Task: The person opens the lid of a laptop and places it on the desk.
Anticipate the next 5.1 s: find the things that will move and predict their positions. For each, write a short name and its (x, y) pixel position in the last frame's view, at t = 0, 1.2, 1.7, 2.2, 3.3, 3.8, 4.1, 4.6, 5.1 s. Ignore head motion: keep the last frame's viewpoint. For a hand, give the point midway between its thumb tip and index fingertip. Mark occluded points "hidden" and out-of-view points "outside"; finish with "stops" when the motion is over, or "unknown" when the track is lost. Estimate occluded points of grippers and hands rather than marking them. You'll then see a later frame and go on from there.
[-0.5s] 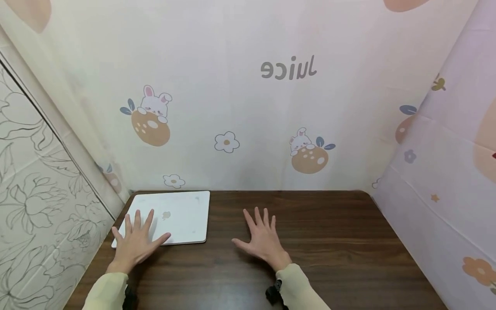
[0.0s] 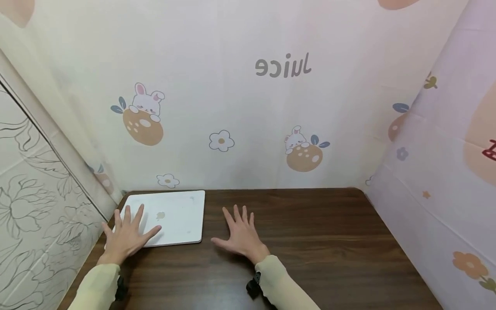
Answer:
silver laptop: (160, 218) (160, 218) (161, 218) (160, 218) (171, 221) (171, 221) (171, 221) (175, 223) (184, 224)
left hand: (156, 218) (151, 215) (150, 215) (154, 219) (168, 223) (158, 220) (155, 221) (160, 223) (169, 227)
right hand: (225, 224) (193, 227) unknown

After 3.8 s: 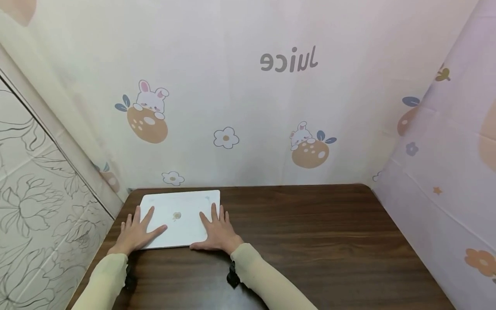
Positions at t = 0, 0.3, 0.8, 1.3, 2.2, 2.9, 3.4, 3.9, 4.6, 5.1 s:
silver laptop: (177, 219) (177, 219) (181, 220) (189, 221) (205, 224) (216, 225) (222, 226) (228, 227) (240, 229) (247, 230)
left hand: (164, 218) (161, 219) (166, 221) (175, 224) unknown
right hand: (201, 230) (203, 229) (207, 231) (213, 233) (229, 235) unknown

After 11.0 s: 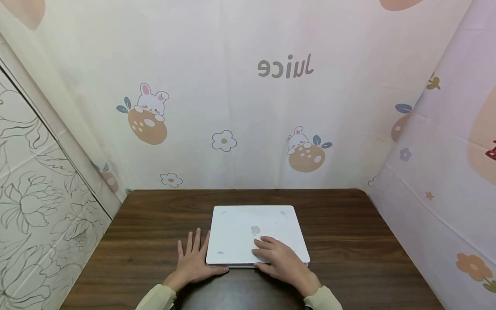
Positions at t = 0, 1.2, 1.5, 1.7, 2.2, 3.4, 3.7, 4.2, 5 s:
right hand: (261, 261) (261, 255) (261, 253) (261, 252) (262, 248) (262, 230) (263, 226) (262, 226) (261, 218)

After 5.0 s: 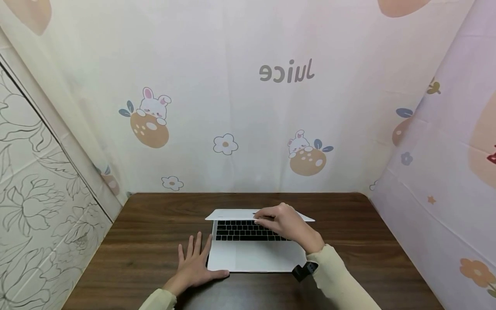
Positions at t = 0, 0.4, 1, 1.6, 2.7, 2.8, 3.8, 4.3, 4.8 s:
silver laptop: (258, 238) (258, 238) (258, 234) (258, 232) (258, 229) stops
right hand: (262, 222) (262, 216) (261, 204) (261, 198) (260, 191) (260, 191) (261, 189) stops

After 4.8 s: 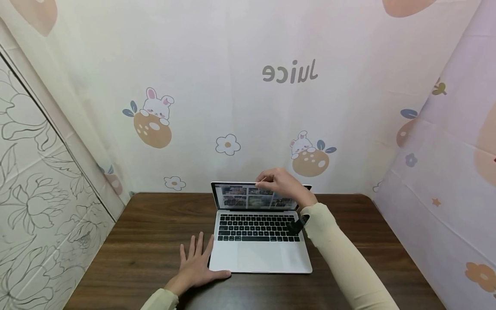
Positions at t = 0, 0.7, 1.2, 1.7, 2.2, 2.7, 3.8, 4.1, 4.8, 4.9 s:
right hand: (263, 186) (262, 181) (263, 178) (262, 174) (262, 173) (262, 170) (263, 166) stops

